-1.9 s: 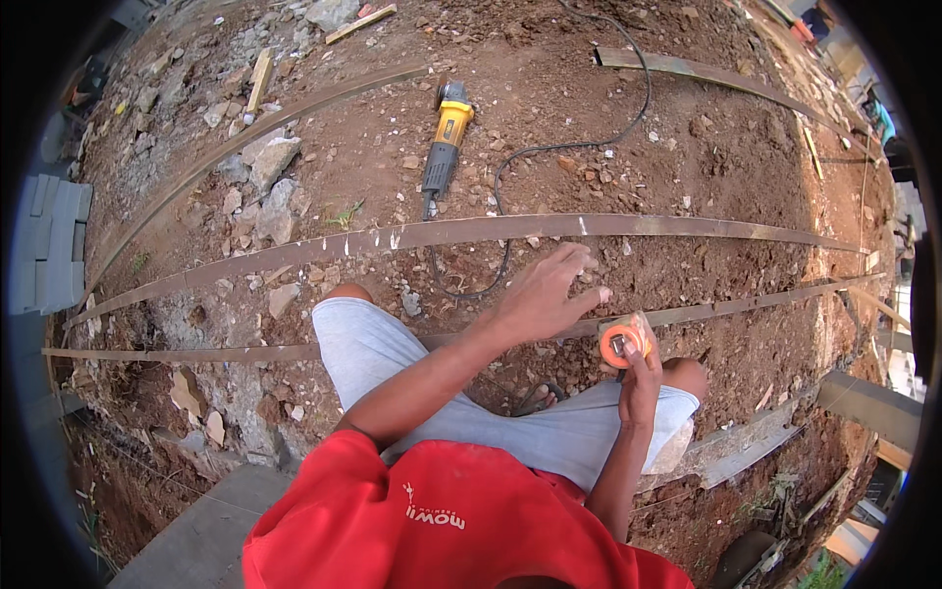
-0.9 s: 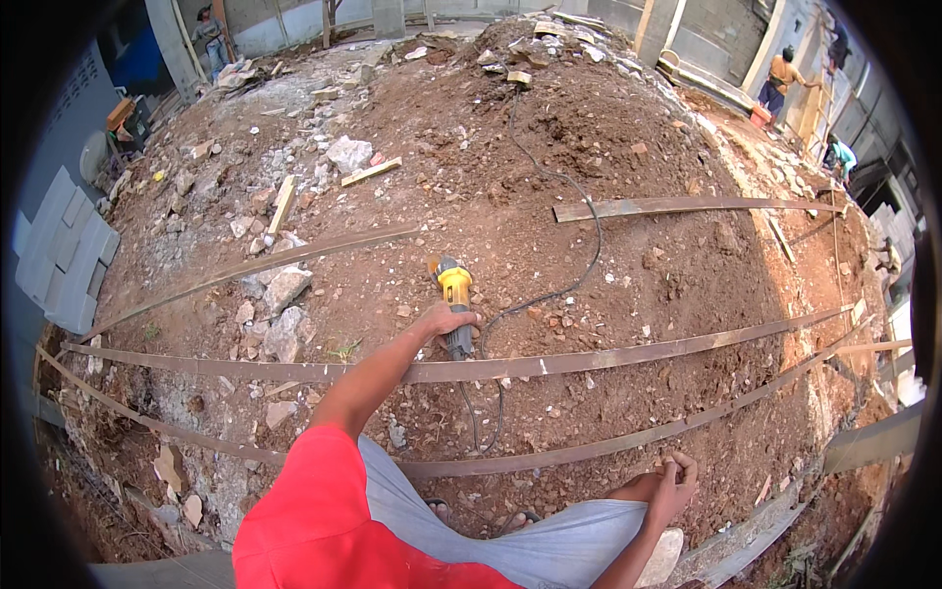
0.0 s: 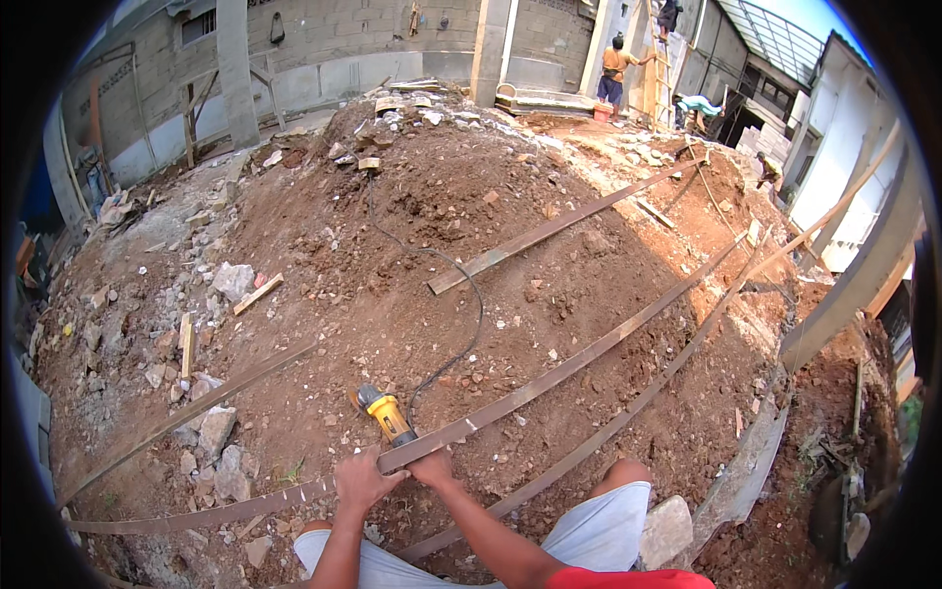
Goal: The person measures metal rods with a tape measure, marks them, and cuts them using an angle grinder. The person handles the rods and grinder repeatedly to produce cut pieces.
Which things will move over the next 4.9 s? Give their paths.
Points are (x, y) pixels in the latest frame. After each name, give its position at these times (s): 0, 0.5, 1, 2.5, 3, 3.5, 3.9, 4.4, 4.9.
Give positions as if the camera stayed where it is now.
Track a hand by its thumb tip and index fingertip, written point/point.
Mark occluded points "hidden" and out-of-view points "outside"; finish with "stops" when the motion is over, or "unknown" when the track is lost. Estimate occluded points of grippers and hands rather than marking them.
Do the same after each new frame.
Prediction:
yellow and grey angle grinder: (390, 420) (395, 424) (456, 508) (590, 464) (573, 466) (577, 457) (577, 462) (560, 467) (558, 463)
long brown metal rod with white marks: (449, 433) (447, 432) (437, 428) (418, 433) (418, 433) (418, 433) (424, 435) (432, 430) (439, 429)
left hand: (406, 474)/(377, 462) (387, 471)/(377, 461) (383, 467)/(377, 456) (535, 529)/(530, 499) (525, 522)/(524, 498) (574, 523)/(554, 499) (410, 465)/(380, 437) (416, 465)/(382, 455) (419, 462)/(391, 447)
right hand: (398, 451)/(413, 439) (398, 452)/(419, 432) (470, 539)/(480, 521) (578, 461)/(577, 445) (565, 452)/(564, 451) (582, 442)/(581, 435) (582, 461)/(582, 444) (551, 472)/(554, 452) (547, 469)/(551, 447)

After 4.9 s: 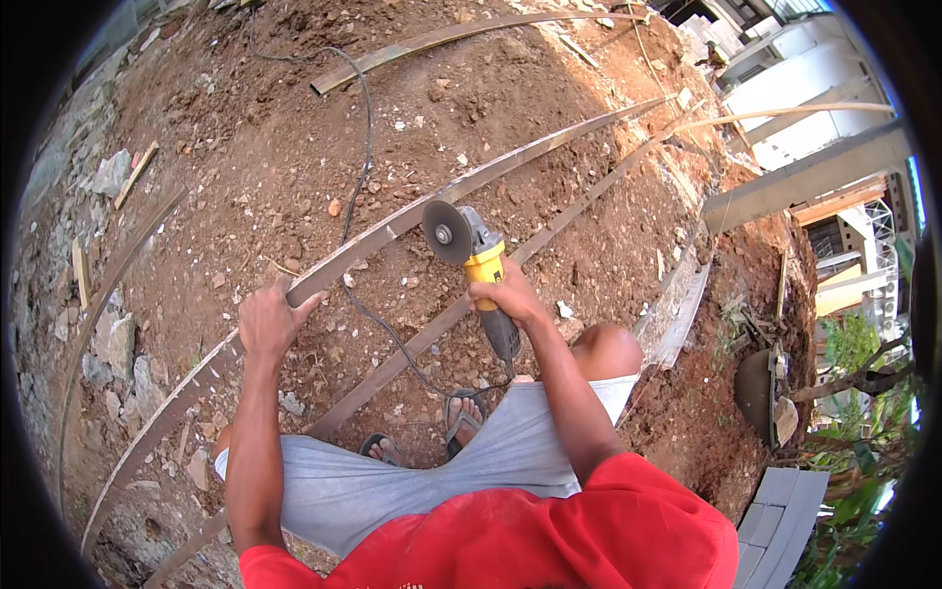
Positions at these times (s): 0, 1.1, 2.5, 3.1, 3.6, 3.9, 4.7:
yellow and grey angle grinder: (486, 277) (482, 280) (518, 293) (483, 272) (490, 264) (498, 255) (531, 232)
long brown metal rod with white marks: (341, 261) (347, 257) (344, 253) (345, 275) (349, 269) (344, 266) (296, 317)
left hand: (320, 299)/(287, 289) (327, 298)/(290, 314) (317, 295)/(292, 278) (322, 305)/(310, 298) (327, 308)/(317, 305) (344, 297)/(319, 304) (342, 288)/(332, 286)
right hand: (471, 288)/(472, 263) (467, 287)/(466, 263) (508, 297)/(503, 283) (471, 284)/(468, 266) (482, 268)/(480, 252) (485, 261)/(482, 250) (484, 252)/(483, 243)

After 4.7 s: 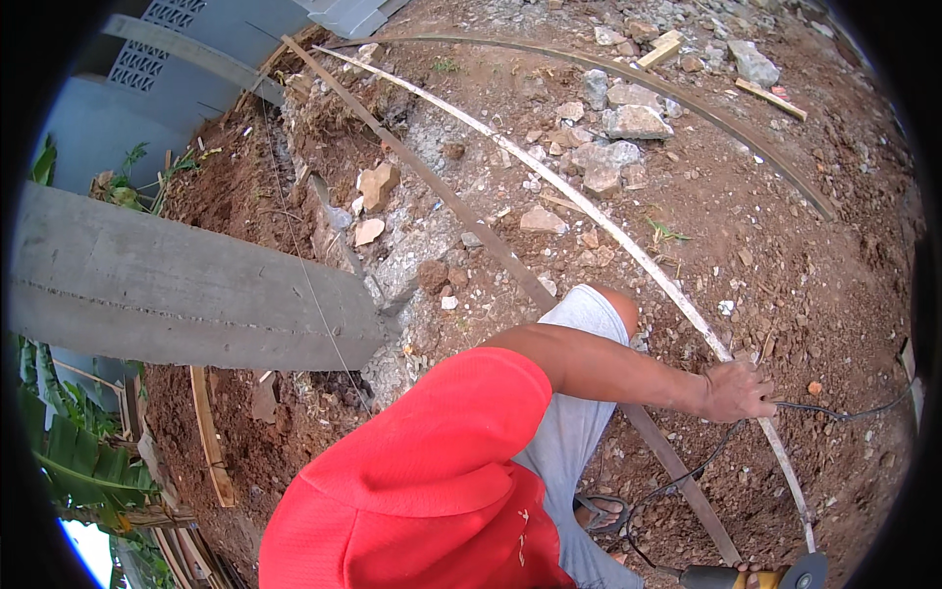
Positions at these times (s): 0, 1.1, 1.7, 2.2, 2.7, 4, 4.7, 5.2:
yellow and grey angle grinder: (758, 579) (747, 581) outside outside outside outside outside (744, 580)
long brown metal rod with white marks: (721, 353) (707, 347) (707, 347) (722, 360) (749, 348) (798, 428) (807, 438) (798, 441)
left hand: (753, 413)/(756, 403) (717, 575)/(729, 546) (714, 563)/(731, 536) (681, 340)/(704, 310) (736, 346)/(715, 314) (752, 331)/(716, 304) (697, 263)/(674, 231) (697, 313)/(706, 286)
right hand: (753, 538)/(760, 533) (762, 554)/(767, 549) (767, 572)/(771, 566) (771, 585)/(772, 578) (769, 587)/(772, 578) outside outside (760, 576)/(756, 570)

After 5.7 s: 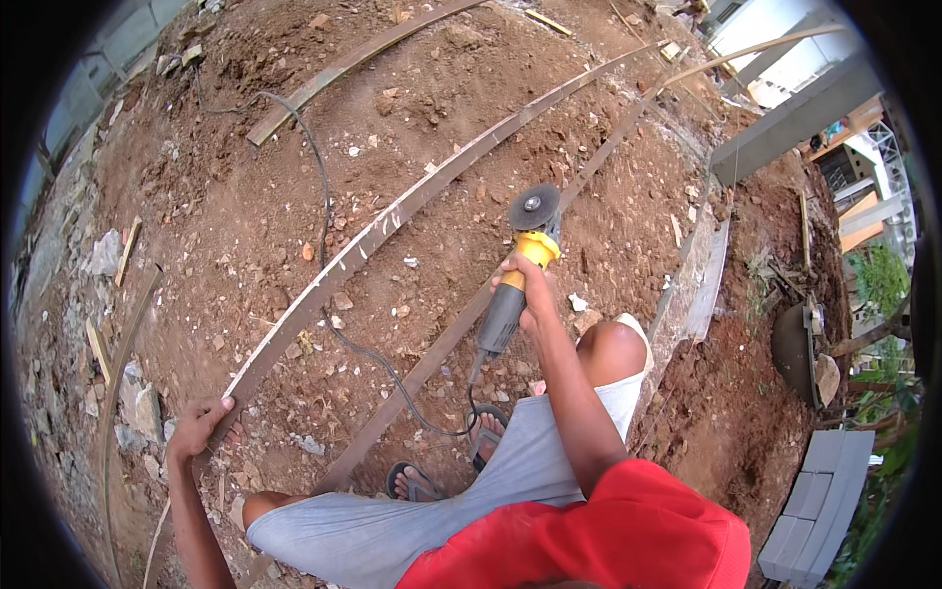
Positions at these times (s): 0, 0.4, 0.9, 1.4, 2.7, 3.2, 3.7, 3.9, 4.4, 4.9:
yellow and grey angle grinder: (523, 265) (521, 262) (526, 274) (518, 270) (518, 255) (522, 235) (537, 258) (533, 263) (513, 263) (505, 264)
long brown metal rod with white marks: (386, 224) (383, 229) (388, 228) (397, 222) (252, 370) (267, 344) (331, 305) (365, 280) (398, 232) (446, 192)
left hand: (231, 401)/(233, 407) (209, 400)/(210, 398) (222, 444)/(195, 437) (386, 247)/(360, 232) (226, 466)/(192, 454) (349, 292)/(311, 288) (224, 404)/(197, 377) (224, 482)/(197, 469) (216, 464)/(193, 459) (329, 338)/(299, 324)
right hand: (510, 261)/(510, 263) (510, 255)/(509, 258) (515, 266)/(514, 273) (503, 261)/(501, 266) (500, 246)/(501, 250) (511, 223)/(508, 225) (527, 244)/(527, 244) (525, 252)/(524, 254) (502, 252)/(500, 257) (496, 252)/(493, 258)

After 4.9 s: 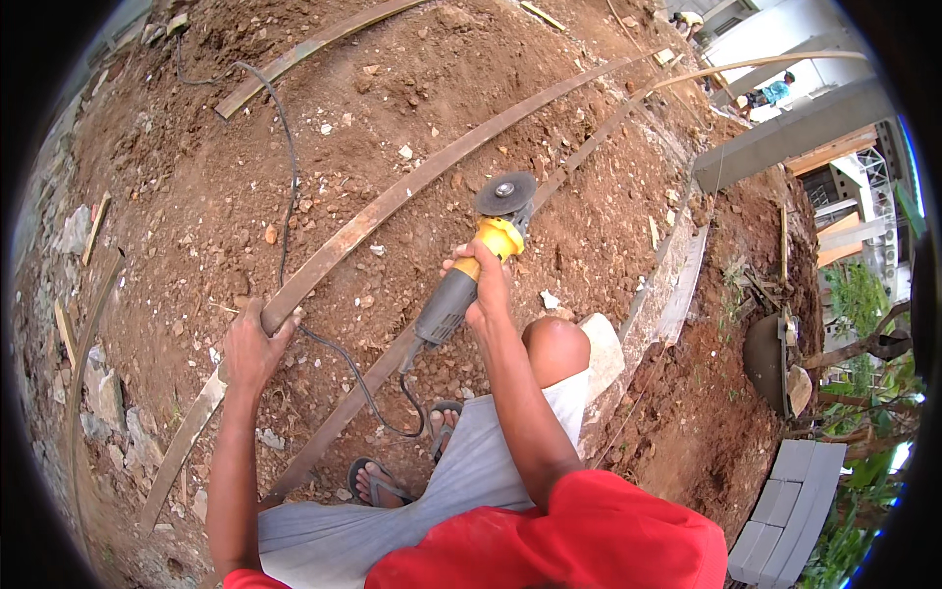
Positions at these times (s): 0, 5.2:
yellow and grey angle grinder: (477, 256) (422, 320)
right hand: (467, 243)/(465, 249) (413, 323)/(416, 312)

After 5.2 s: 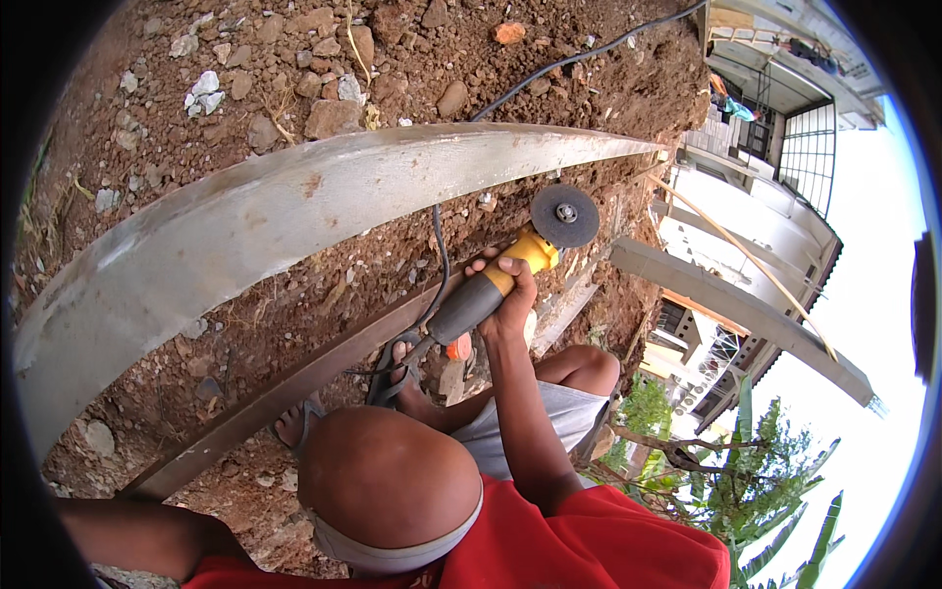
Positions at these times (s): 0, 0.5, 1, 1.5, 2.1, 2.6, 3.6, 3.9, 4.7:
yellow and grey angle grinder: (512, 265) (512, 265) (497, 260) (482, 243) (476, 237) (477, 238) (468, 238) stops
long brown metal rod with white marks: hidden hidden (489, 135) (501, 111) (509, 103) (494, 99) (533, 92) (563, 76) (509, 92)
right hand: (504, 263)/(500, 247) (505, 262)/(496, 249) (487, 256)/(478, 247) (474, 239)/(477, 233) (466, 229)/(472, 221) (469, 229)/(478, 220) (459, 231)/(464, 221) (464, 226)/(469, 217) (463, 225)/(470, 214)

